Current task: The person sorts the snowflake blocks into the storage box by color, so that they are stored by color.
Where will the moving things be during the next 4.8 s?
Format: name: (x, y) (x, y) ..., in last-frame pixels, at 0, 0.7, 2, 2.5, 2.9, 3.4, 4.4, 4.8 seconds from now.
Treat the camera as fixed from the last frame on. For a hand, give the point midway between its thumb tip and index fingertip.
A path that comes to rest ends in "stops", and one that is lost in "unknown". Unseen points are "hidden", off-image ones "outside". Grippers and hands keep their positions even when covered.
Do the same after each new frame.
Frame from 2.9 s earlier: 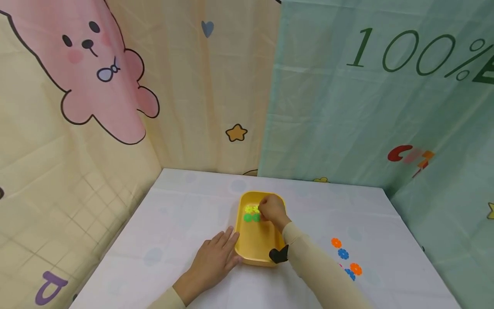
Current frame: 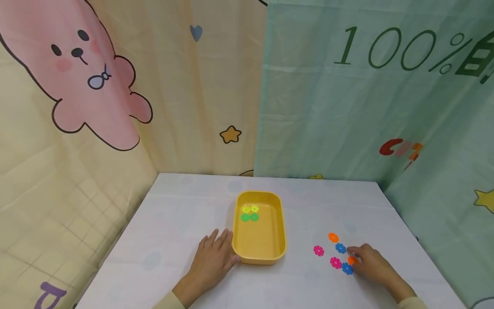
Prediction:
orange snowflake block: (353, 261) (352, 261) (353, 262) (335, 235) (315, 217) (287, 203) (253, 210) (248, 224)
right hand: (350, 261) (352, 265) (353, 258) (337, 232) (315, 213) (287, 198) (254, 208) (248, 222)

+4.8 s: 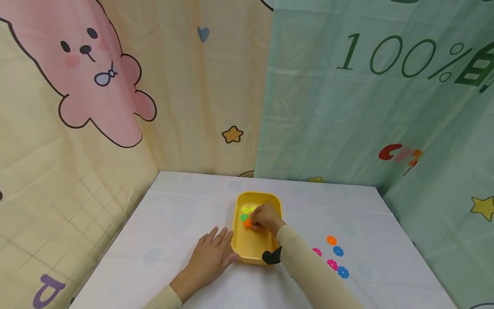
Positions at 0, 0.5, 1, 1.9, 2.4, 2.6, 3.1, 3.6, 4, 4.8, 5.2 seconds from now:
right hand: (249, 221) (246, 225) (246, 225) (266, 212) (314, 220) (328, 225) (338, 231) (332, 236) (330, 240) stops

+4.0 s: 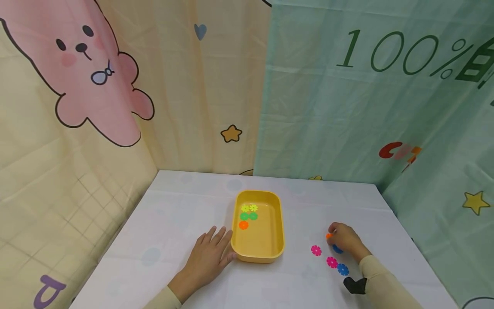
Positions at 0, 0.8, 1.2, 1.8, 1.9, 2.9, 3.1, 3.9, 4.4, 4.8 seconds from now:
orange snowflake block: (330, 236) (329, 237) (328, 239) (323, 232) (321, 228) (293, 206) (287, 205) (261, 211) (259, 213) (255, 221)
right hand: (329, 239) (329, 241) (330, 240) (324, 230) (323, 226) (296, 203) (289, 202) (264, 209) (260, 213) (256, 219)

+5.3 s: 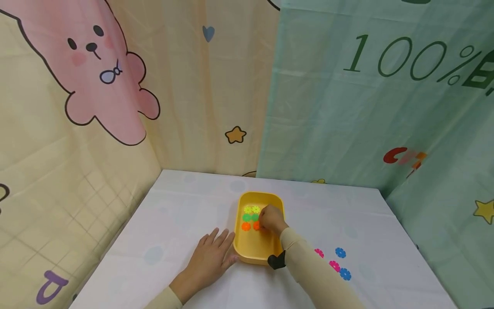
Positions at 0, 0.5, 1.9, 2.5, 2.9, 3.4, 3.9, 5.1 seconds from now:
right hand: (259, 225) (258, 226) (276, 218) (304, 224) (325, 230) (342, 237) (348, 241) (338, 252)

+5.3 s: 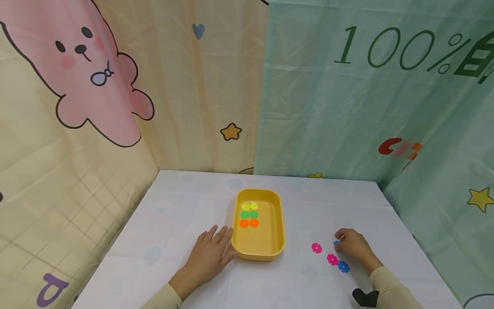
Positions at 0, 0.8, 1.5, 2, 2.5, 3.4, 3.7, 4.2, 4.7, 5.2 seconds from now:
blue snowflake block: (337, 243) (328, 245) (303, 220) (286, 212) (270, 209) (249, 220) (247, 226) (244, 232) stops
left hand: (232, 243) (225, 247) (216, 254) unknown
right hand: (336, 244) (328, 241) (304, 218) (286, 210) (270, 209) (249, 219) (247, 225) (244, 231) (243, 228) (248, 220)

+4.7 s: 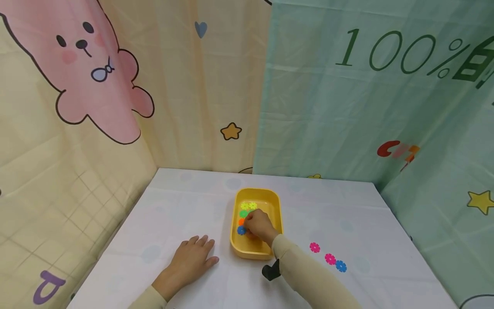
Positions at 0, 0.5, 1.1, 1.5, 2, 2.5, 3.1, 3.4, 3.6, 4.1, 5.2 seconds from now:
blue snowflake block: (341, 266) (341, 266) (341, 266) (341, 266) (341, 266) (341, 266) (340, 262) (340, 266) (339, 271) (327, 266) (302, 212)
right hand: (242, 227) (248, 219) (284, 219) (308, 223) (338, 232) (342, 251) (338, 265) (339, 269) (340, 272) (327, 265) (305, 211)

